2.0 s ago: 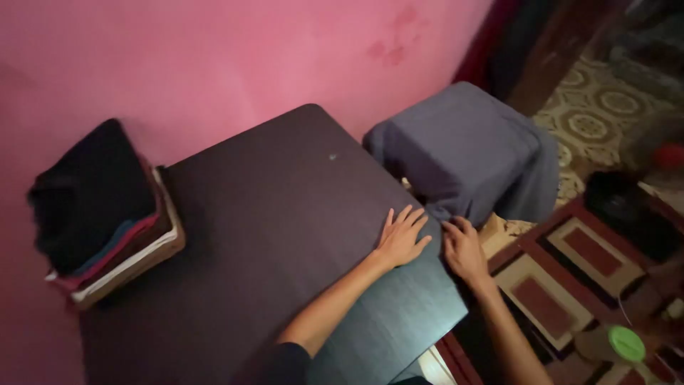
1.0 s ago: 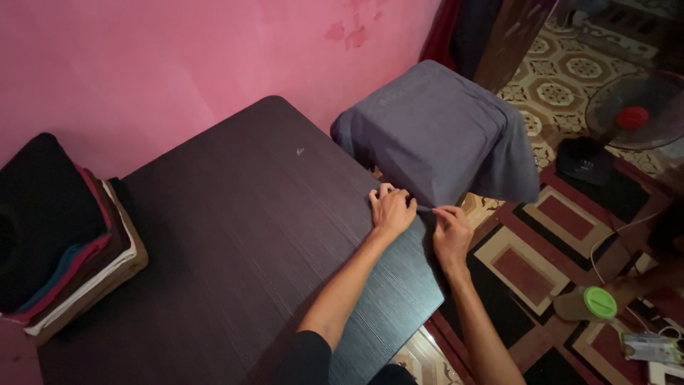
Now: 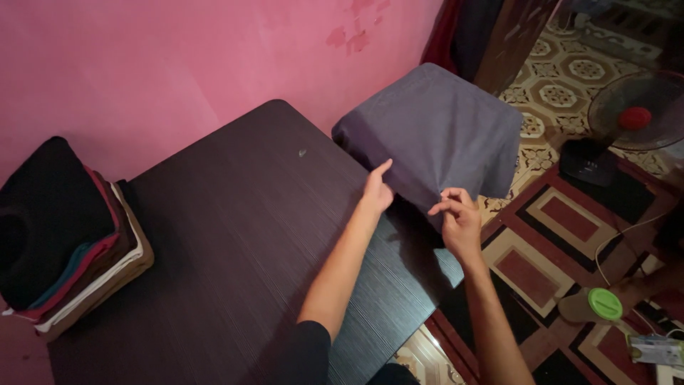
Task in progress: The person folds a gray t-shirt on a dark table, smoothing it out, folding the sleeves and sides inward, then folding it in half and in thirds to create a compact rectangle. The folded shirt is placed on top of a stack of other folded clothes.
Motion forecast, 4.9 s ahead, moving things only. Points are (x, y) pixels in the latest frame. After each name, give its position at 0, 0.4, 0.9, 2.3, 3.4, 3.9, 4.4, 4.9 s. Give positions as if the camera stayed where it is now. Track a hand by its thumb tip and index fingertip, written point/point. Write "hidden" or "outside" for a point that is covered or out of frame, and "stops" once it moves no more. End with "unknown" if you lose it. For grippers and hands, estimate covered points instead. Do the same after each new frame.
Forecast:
gray t-shirt: (431, 137) (428, 140) (418, 144) (331, 227) (249, 284) (286, 277) (241, 319) (244, 319)
left hand: (392, 156)/(389, 158) (356, 153)/(339, 137) (347, 158)/(328, 123) (216, 324)/(214, 283) (303, 354)/(292, 319) (241, 357)/(242, 344) (179, 348)/(171, 329) (196, 383)/(166, 351)
right hand: (442, 204)/(429, 212) (436, 215)/(423, 221) (433, 220)/(418, 230) (307, 363)/(297, 375) (318, 226)/(302, 220) (354, 217)/(349, 213) (307, 299)/(305, 302) (275, 247)/(274, 240)

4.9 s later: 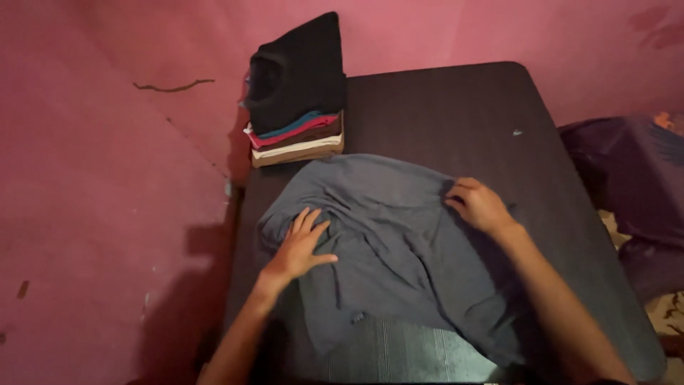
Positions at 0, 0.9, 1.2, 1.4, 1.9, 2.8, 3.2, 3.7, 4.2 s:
gray t-shirt: (390, 244) (395, 252) (398, 215) (406, 207) (405, 208) (421, 173) (419, 201) (415, 213) (418, 225)
left hand: (335, 262)/(326, 224) (319, 276)/(327, 222) (307, 230)/(321, 204) (329, 241)/(329, 200) (328, 233)/(322, 188) (338, 223)/(339, 215) (329, 261)/(319, 248) (309, 262)/(321, 233) (306, 271)/(298, 236)
right hand: (448, 205)/(450, 198) (493, 302)/(474, 273) (507, 227)/(485, 204) (505, 252)/(494, 217) (480, 241)/(467, 199) (458, 196)/(456, 178) (491, 266)/(494, 252) (463, 265)/(466, 223) (580, 302)/(578, 295)

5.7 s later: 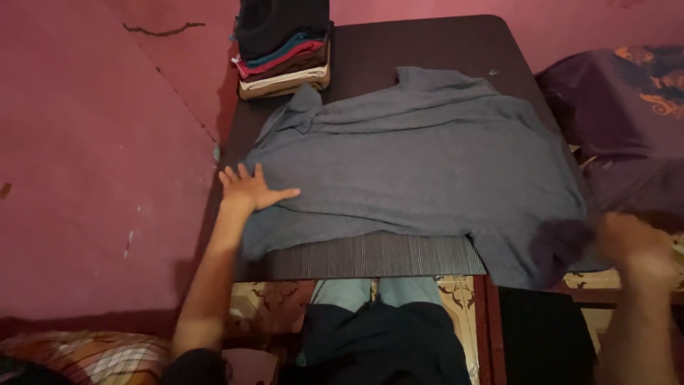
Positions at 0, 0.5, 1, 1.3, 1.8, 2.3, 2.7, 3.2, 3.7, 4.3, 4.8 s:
gray t-shirt: (411, 171) (409, 164) (407, 174) (399, 175) (391, 167) (396, 165) (384, 166) (385, 178) (389, 189) (386, 190) (387, 182)
left hand: (295, 195)/(256, 166) (330, 184)/(309, 163) (313, 118)/(294, 105) (286, 123)/(263, 114) (287, 112)/(275, 92) (327, 192)/(302, 164) (305, 195)/(280, 174) (396, 85)/(383, 91) (432, 67)/(419, 71) (406, 67)/(404, 58) (408, 71)/(404, 49)
right hand: (605, 246)/(612, 246) (494, 208)/(504, 179) (485, 166)/(488, 140) (482, 179)/(484, 149) (485, 148)/(487, 141) (440, 192)/(444, 161) (445, 190)/(445, 182) (500, 98)/(507, 92) (478, 72)/(479, 77) (485, 85)/(488, 79) (463, 68)/(462, 65)

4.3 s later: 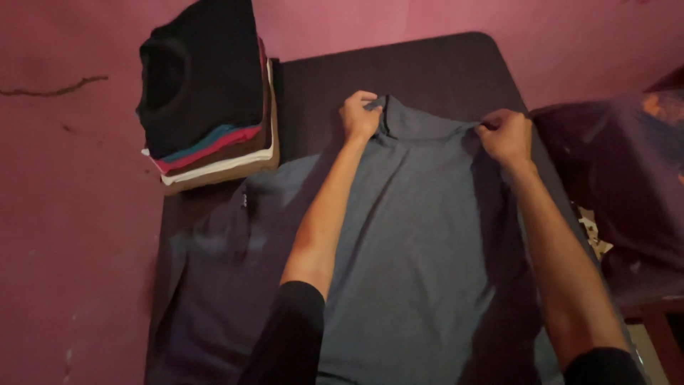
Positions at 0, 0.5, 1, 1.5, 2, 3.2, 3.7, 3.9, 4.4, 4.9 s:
gray t-shirt: (369, 267) (368, 268) (363, 269) (370, 256) (370, 265) (362, 262) (360, 266) (359, 266) (370, 287) (373, 282)
left hand: (379, 108)/(375, 97) (381, 118)/(373, 89) (384, 114)/(375, 96) (388, 97)/(392, 85) (355, 159)/(370, 139) (184, 207)/(198, 202) (233, 276)/(224, 255) (232, 357)/(221, 346) outside outside
right hand: (480, 131)/(484, 122) (450, 118)/(449, 113) (449, 105)/(450, 106) (470, 86)/(470, 88) (474, 162)/(470, 125) (442, 198)/(451, 175) (441, 247)/(445, 224) (466, 275)/(477, 248) (489, 303)/(499, 258) (495, 311)/(506, 266)

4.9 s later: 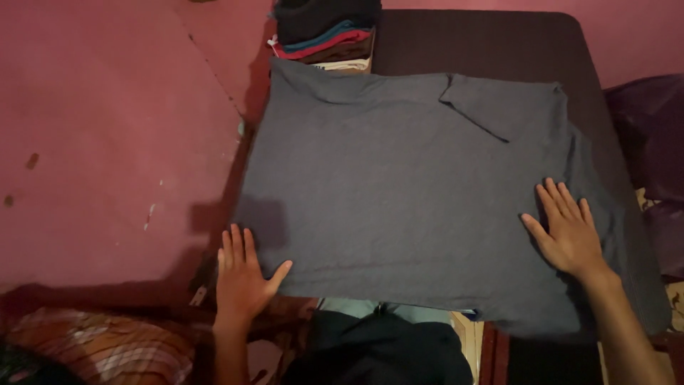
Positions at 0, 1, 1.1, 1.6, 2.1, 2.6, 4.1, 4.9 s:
gray t-shirt: (417, 192) (417, 192) (423, 178) (429, 179) (420, 170) (420, 180) (420, 191) (421, 211)
left hand: (289, 265)/(243, 232) (475, 333)/(465, 289) (477, 325)/(470, 323) (508, 332)/(507, 347) (464, 237)/(499, 239) (449, 300)/(445, 270) (322, 156)/(291, 133) (313, 83)/(310, 69)
right hand: (526, 219)/(542, 189) (576, 318)/(587, 306) (560, 314)/(564, 302) (632, 307)/(633, 295) (592, 220)/(605, 200) (601, 266)/(615, 255) (552, 173)/(573, 159) (553, 108)/(553, 96)

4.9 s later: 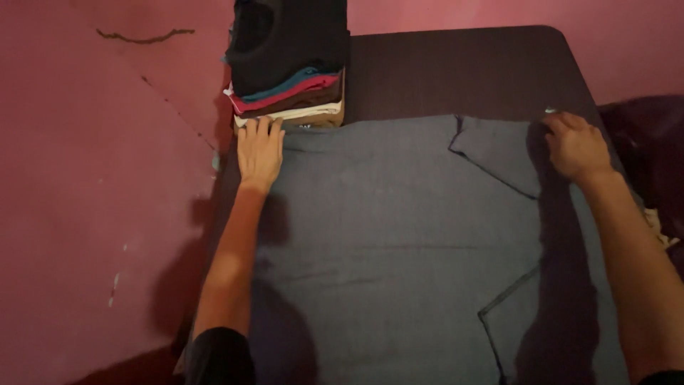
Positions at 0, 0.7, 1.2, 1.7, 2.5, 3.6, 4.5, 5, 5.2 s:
gray t-shirt: (417, 251) (417, 247) (416, 260) (413, 261) (422, 234) (421, 222) (422, 235) (423, 240) (426, 227)
left hand: (283, 131)/(278, 117) (262, 119)/(260, 112) (253, 152)/(253, 143) (263, 205)/(266, 190) (350, 208)/(328, 168) (302, 270)/(293, 237) (244, 355)/(247, 337) (232, 341)/(235, 334) (226, 300)/(228, 292)
right hand: (551, 136)/(549, 122) (568, 137)/(570, 120) (586, 174)/(584, 158) (567, 208)/(569, 186) (472, 205)/(495, 167) (547, 280)/(561, 243) (609, 342)/(606, 314) (626, 321)/(617, 313) (645, 294)/(636, 286)

